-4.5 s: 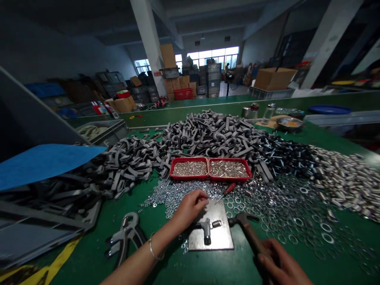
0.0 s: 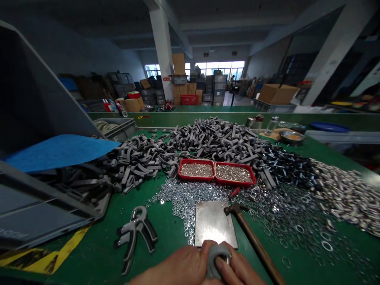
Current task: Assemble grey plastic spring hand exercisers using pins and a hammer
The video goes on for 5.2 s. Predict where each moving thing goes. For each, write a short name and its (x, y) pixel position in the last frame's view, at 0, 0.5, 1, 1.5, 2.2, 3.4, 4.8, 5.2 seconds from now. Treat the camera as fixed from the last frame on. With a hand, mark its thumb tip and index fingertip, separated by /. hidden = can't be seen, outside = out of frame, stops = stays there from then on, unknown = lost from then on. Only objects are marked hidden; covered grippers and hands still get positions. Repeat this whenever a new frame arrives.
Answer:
wooden-handled claw hammer: (252, 237) (252, 237) (252, 237) (252, 237) hidden hidden (246, 223) (246, 223)
red-handled screwdriver: (234, 194) (234, 194) (234, 194) (234, 194) (234, 194) (234, 194) (223, 200) (224, 199)
grey exerciser handle with spring and knob: (213, 273) (203, 219) (203, 219) (203, 219) (217, 229) (211, 234) (207, 229) (207, 229)
grey hooked exerciser handle: (217, 257) (220, 216) (220, 216) (220, 216) (206, 228) (218, 232) (216, 224) (217, 226)
left hand: (220, 280)/(219, 249) (221, 187)/(219, 187) (222, 170)/(227, 171) (220, 172)/(222, 172) (207, 212)/(207, 216) (209, 233)/(206, 203) (211, 228)/(211, 215) (211, 229)/(210, 215)
right hand: (217, 256)/(209, 253) (236, 175)/(236, 177) (230, 172)/(227, 171) (230, 190)/(230, 192) (222, 209)/(222, 214) unknown

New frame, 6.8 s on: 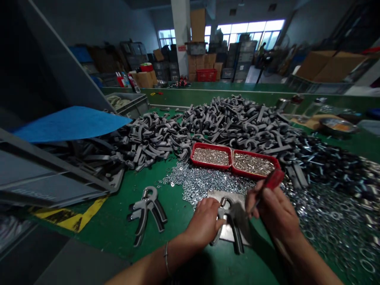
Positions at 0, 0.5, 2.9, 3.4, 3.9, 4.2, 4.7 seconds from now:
wooden-handled claw hammer: (271, 230) (271, 230) (271, 230) (274, 234) (274, 235) (283, 244) (276, 240)
red-handled screwdriver: (267, 186) hidden (256, 192) stops
grey exerciser handle with spring and knob: (218, 222) (218, 214) (222, 216) (219, 224) (219, 227) (219, 223) (219, 223)
grey hooked exerciser handle: (234, 225) (232, 213) (231, 217) (235, 225) stops
left hand: (224, 223)/(223, 210) (212, 151)/(210, 149) unknown
right hand: (257, 189)/(247, 191) (235, 163)/(235, 167) (236, 228)/(232, 217) (281, 252)/(271, 240) (280, 255)/(273, 235) (283, 243)/(274, 246) unknown

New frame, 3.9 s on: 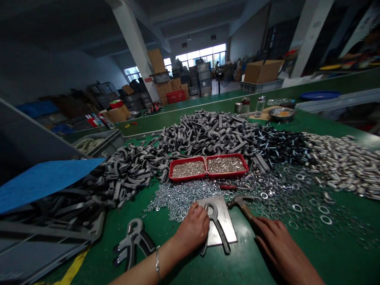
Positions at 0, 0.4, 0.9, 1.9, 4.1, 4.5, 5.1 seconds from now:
wooden-handled claw hammer: (253, 222) (257, 227) (252, 225) (240, 221) hidden (221, 228) (221, 228)
grey exerciser handle with spring and knob: (206, 234) (205, 230) (205, 230) (205, 230) (106, 245) stops
grey hooked exerciser handle: (219, 226) (219, 226) (219, 226) (218, 225) (136, 242) stops
left hand: (209, 221)/(209, 221) (190, 186)/(192, 185) (187, 170)/(185, 168) (204, 201)/(204, 206) (114, 226)/(115, 214) (134, 185)/(131, 192) (138, 179)/(134, 176)
right hand: (259, 238)/(250, 222) (253, 226)/(251, 232) unknown

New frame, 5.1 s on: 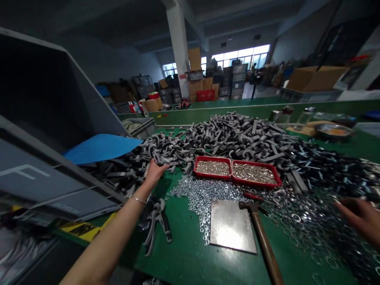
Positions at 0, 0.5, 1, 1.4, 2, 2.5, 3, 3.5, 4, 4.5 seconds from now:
grey and black plastic handle: (161, 164) (191, 205) (201, 234) (204, 243) (209, 243) (213, 242) (222, 233) (234, 262) (230, 228) (234, 231)
small steel coil spring: (336, 201) (231, 227) (230, 239) (226, 245) (230, 245) (234, 236) (236, 235) (237, 245) (226, 218) (230, 220)
left hand: (171, 164)/(168, 161) (193, 211)/(199, 213) (217, 233)/(216, 232) (222, 242)/(222, 239) (227, 240)/(227, 238) (220, 245)/(220, 236) (226, 238)/(223, 223) (236, 249)/(237, 259) (236, 219)/(237, 228) (238, 223)/(236, 223)
right hand: (335, 204)/(339, 208) (235, 227)/(234, 228) (233, 237)/(234, 242) (231, 239)/(235, 249) (234, 238)/(238, 249) (235, 232)/(237, 239) (237, 231)/(238, 231) (260, 255)/(260, 256) (263, 236)/(262, 235) (240, 241)/(240, 235)

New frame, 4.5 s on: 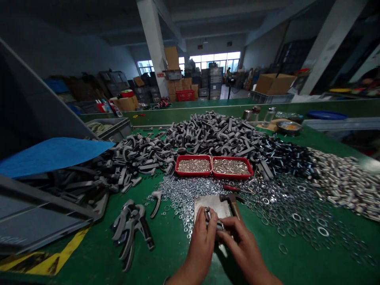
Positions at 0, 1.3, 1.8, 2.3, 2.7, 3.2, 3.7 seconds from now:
grey and black plastic handle: (213, 223) (210, 204) (211, 220) (209, 229) (209, 233) (203, 236) (205, 229)
small steel coil spring: (208, 214) (202, 196) (202, 209) (208, 219) (206, 222) (201, 225) (200, 217)
small black adjustment knob: hidden hidden (225, 224) (221, 234) (218, 245) (211, 245) (215, 234)
left hand: (215, 215)/(214, 216) (206, 193)/(211, 201) (209, 209)/(213, 217) (214, 222)/(213, 222) (212, 228)/(211, 234) (208, 228)/(208, 234) (203, 218)/(207, 223)
right hand: (218, 231)/(218, 226) (268, 185)/(265, 181) (231, 232)/(225, 224) (221, 228)/(220, 240) (220, 229)/(224, 277) (212, 237)/(206, 272) (211, 243)/(214, 251)

